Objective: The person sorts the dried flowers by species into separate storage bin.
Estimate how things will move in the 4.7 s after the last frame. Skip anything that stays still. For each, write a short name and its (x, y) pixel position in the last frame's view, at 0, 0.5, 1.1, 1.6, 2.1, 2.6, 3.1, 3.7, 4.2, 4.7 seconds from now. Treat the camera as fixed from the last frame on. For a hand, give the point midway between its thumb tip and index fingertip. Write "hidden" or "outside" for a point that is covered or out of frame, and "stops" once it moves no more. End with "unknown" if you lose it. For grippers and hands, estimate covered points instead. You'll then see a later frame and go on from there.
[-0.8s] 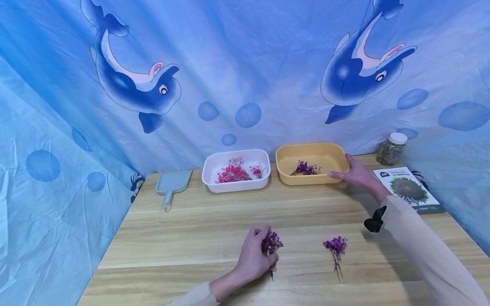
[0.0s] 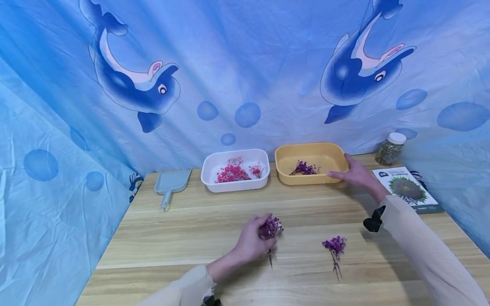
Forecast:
purple dried flower sprig: (271, 231) (274, 196) (288, 166) (297, 151) (296, 149) (297, 150) (304, 163) stops
left hand: (270, 229) (274, 193) (286, 161) (297, 147) (295, 147) (294, 147) (294, 146) (304, 155) (313, 196) (325, 229)

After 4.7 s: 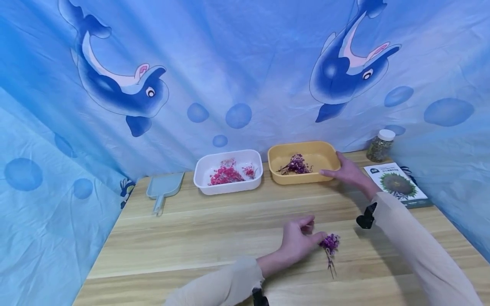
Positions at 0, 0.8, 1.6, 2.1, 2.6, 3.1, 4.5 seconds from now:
purple dried flower sprig: (330, 247) (330, 247) (330, 243) (325, 243) (317, 236) (308, 210) (288, 151)
left hand: (318, 228) (326, 245) (327, 246) (320, 246) (314, 238) (306, 211) (285, 149)

